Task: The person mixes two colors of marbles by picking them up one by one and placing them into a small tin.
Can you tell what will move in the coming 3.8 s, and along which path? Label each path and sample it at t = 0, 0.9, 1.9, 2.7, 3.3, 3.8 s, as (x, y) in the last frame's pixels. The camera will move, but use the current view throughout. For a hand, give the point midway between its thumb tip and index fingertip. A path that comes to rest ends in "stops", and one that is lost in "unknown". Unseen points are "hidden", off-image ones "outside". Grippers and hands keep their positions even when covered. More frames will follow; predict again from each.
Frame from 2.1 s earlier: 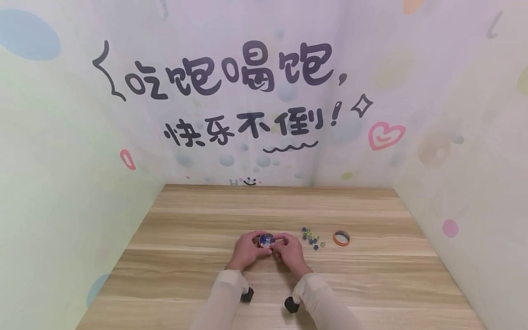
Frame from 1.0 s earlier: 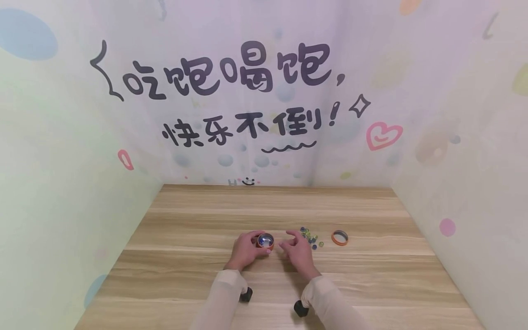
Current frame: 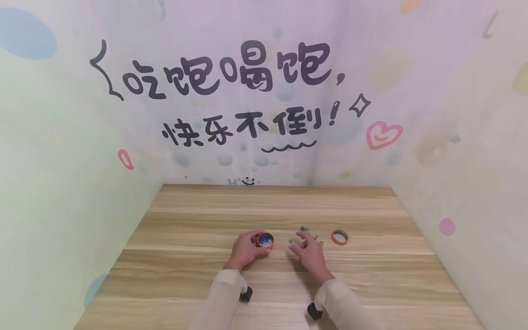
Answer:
yellow-green glass marble: (290, 241) (290, 241) (291, 241) (285, 240) (276, 240) (269, 241)
right hand: (292, 238) (290, 239) (289, 241) (283, 241) (274, 239) (270, 240)

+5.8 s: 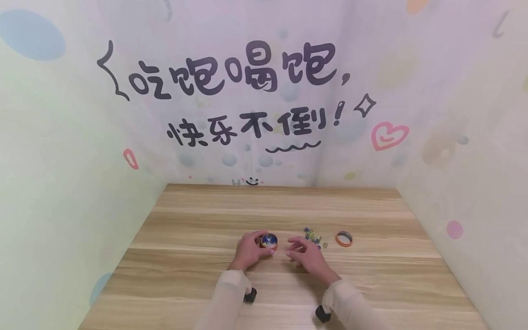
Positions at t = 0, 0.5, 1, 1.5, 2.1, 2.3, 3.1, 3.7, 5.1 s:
right hand: (286, 246) (297, 248) (305, 248) (314, 247) stops

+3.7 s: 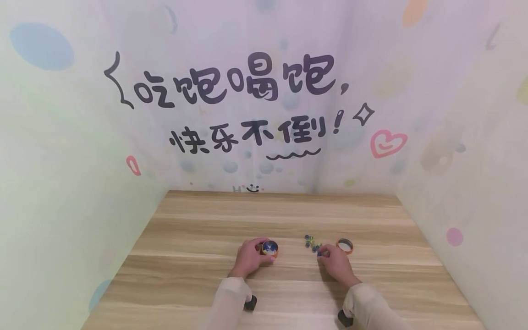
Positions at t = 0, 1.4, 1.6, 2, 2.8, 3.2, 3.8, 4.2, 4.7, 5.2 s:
blue glass marble: (319, 253) (316, 252) (315, 252) (309, 250) (298, 250) (293, 250) (285, 248) (280, 249) (276, 249) (275, 249)
right hand: (318, 255) (315, 254) (313, 254) (306, 251) (295, 250) (292, 251) (283, 249) (278, 250) stops

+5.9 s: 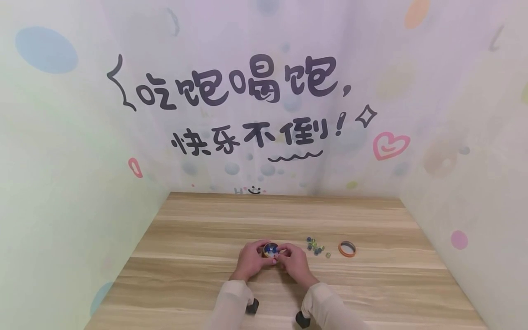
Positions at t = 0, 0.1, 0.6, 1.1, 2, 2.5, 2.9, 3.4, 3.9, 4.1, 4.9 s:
right hand: (276, 253) (276, 253) (279, 254) (284, 256) (295, 258) (303, 257) (311, 256) (319, 254) (323, 252) stops

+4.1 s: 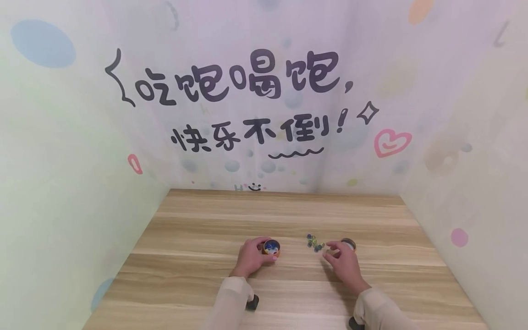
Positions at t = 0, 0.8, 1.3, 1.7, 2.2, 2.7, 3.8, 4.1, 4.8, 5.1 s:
yellow-green glass marble: (328, 252) (328, 251) (328, 251) (328, 251) (328, 251) (324, 250) (313, 250) (307, 249) (290, 252) (285, 251)
right hand: (323, 249) (325, 251) (326, 252) (326, 253) (326, 253) (322, 252) (310, 249) (304, 249) (288, 251) (284, 250)

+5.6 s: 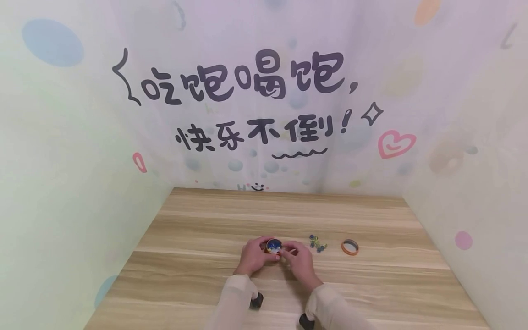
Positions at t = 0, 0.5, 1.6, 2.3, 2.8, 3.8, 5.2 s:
right hand: (281, 248) (277, 248) (281, 250) (291, 252) (296, 252) (312, 249) (324, 245)

